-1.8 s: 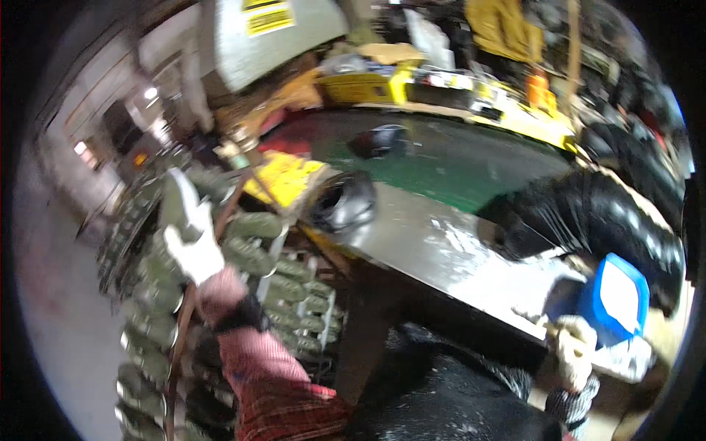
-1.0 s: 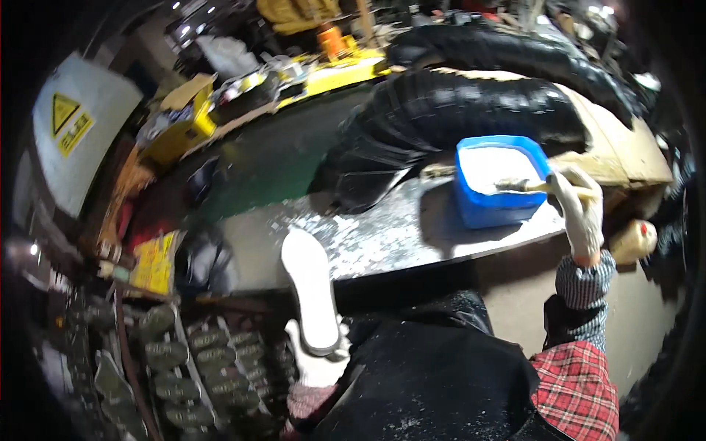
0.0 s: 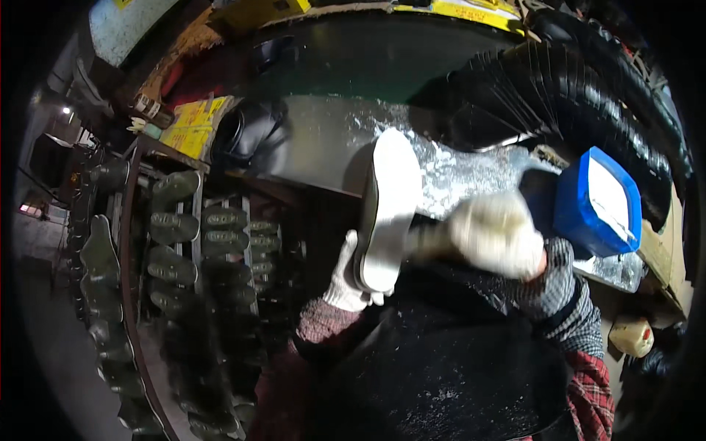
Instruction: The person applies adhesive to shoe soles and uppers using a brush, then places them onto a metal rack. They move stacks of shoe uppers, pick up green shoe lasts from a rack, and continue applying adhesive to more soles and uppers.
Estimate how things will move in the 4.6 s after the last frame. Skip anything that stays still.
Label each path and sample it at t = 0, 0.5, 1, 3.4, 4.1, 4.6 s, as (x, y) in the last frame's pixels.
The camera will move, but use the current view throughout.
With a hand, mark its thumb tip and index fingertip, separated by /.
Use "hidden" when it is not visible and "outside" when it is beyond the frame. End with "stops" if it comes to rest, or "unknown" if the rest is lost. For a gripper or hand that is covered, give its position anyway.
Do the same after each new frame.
wooden-handled glue brush: (439, 239) (414, 257) (437, 187) (403, 235) (446, 217) (467, 207)
green shoe last with white sole: (388, 209) (380, 219) (339, 136) (247, 51) stops
black shoe upper: (252, 132) (252, 132) (252, 132) (394, 139) (356, 138) (296, 50)
left hand: (346, 230)/(394, 236) (333, 235)/(383, 242) (297, 162)/(327, 164) (376, 160)/(372, 166) (355, 154)/(353, 130) (241, 78)/(228, 78)
right hand: (448, 225)/(443, 226) (457, 251)/(447, 241) (452, 213)/(445, 194) (446, 242)/(429, 227) (478, 231)/(471, 210) (491, 219)/(489, 207)

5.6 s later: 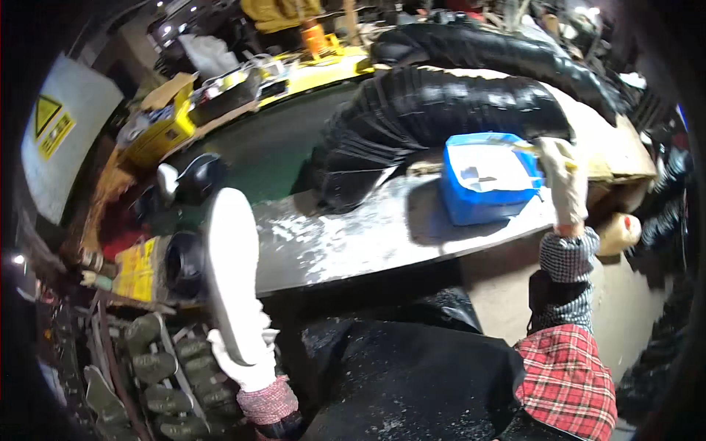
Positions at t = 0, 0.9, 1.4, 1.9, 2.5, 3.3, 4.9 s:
wooden-handled glue brush: (532, 149) (337, 245) (318, 304) (329, 327) (313, 291) (496, 146) (344, 294)
green shoe last with white sole: (234, 270) (305, 293) (303, 287) (290, 294) (265, 274) (201, 165) (201, 165)
black shoe upper: (185, 265) (185, 265) (185, 265) (185, 265) (185, 265) (140, 255) (296, 236)
left hand: (210, 331)/(242, 304) (287, 329)/(331, 316) (282, 319)/(326, 307) (274, 319)/(318, 310) (256, 303)/(293, 300) (142, 286)/(148, 274) (287, 261)/(293, 267)
right hand: (546, 146)/(539, 147) (358, 233)/(350, 239) (324, 293)/(320, 291) (354, 323)/(348, 312) (331, 307)/(333, 293) (514, 179)/(510, 165) (371, 298)/(359, 287)

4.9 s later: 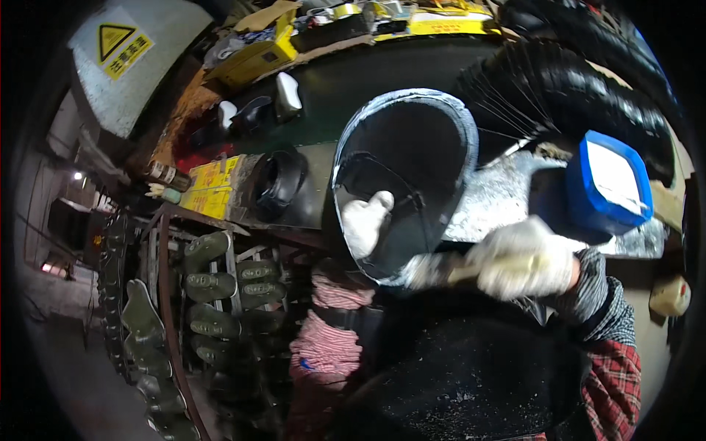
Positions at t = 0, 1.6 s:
wooden-handled glue brush: (458, 271) (481, 215)
black shoe upper: (403, 185) (267, 97)
left hand: (380, 210)/(385, 217) (133, 305)/(124, 306)
right hand: (487, 284)/(475, 266) (499, 217)/(496, 208)

